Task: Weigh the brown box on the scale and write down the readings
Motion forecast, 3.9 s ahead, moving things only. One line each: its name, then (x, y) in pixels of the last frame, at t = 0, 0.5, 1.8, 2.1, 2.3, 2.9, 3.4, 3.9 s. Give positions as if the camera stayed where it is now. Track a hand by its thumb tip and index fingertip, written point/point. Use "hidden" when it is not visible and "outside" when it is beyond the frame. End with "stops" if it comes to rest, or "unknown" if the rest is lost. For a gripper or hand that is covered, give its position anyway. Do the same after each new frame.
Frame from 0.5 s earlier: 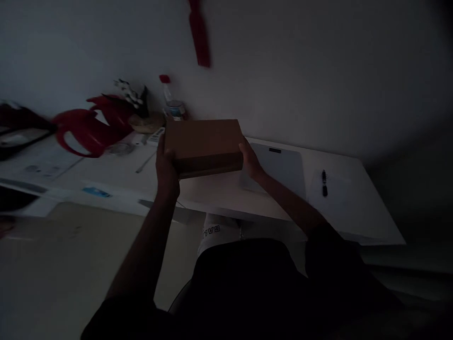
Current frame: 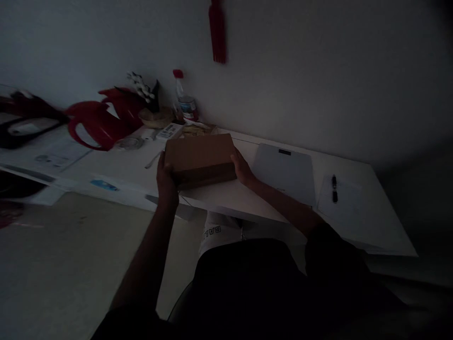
brown cardboard box: (201, 161) (201, 162) (256, 166) stops
black pen: (334, 189) (334, 189) (334, 189) (330, 191) (340, 189) (356, 186) (352, 183) (351, 183)
left hand: (170, 164)/(162, 153) (174, 166)/(154, 152) (344, 229)/(348, 230) (343, 229)/(349, 227) (341, 228)/(347, 225) stops
right hand: (231, 152)/(227, 145) (230, 153)/(228, 146) (335, 183)/(339, 184) (332, 183)/(333, 180) (347, 175)/(338, 174) (347, 172)/(338, 177) (336, 174)/(339, 183) (337, 174)/(339, 183)

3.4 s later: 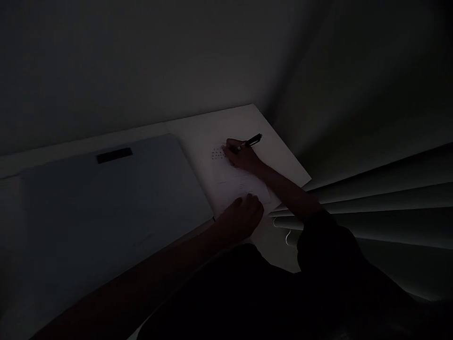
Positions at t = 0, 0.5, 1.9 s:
black pen: (246, 144) (245, 144) (242, 165)
right hand: (220, 147)/(232, 154) (222, 147)/(232, 154) (230, 151)/(227, 149)

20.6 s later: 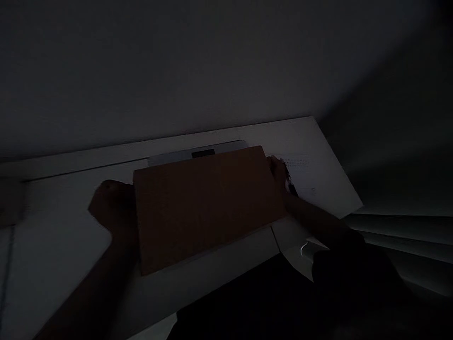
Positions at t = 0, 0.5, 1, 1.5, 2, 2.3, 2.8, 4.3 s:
brown cardboard box: (207, 206) (207, 206) (207, 206) (207, 206) (213, 205) (213, 204) (215, 204) outside
right hand: (269, 155)/(273, 171) (267, 156)/(270, 170) (278, 152)/(275, 169) (295, 169)/(276, 162) (279, 204)/(262, 168) (282, 207)/(260, 170) (278, 201)/(262, 170) (55, 281)/(44, 236)

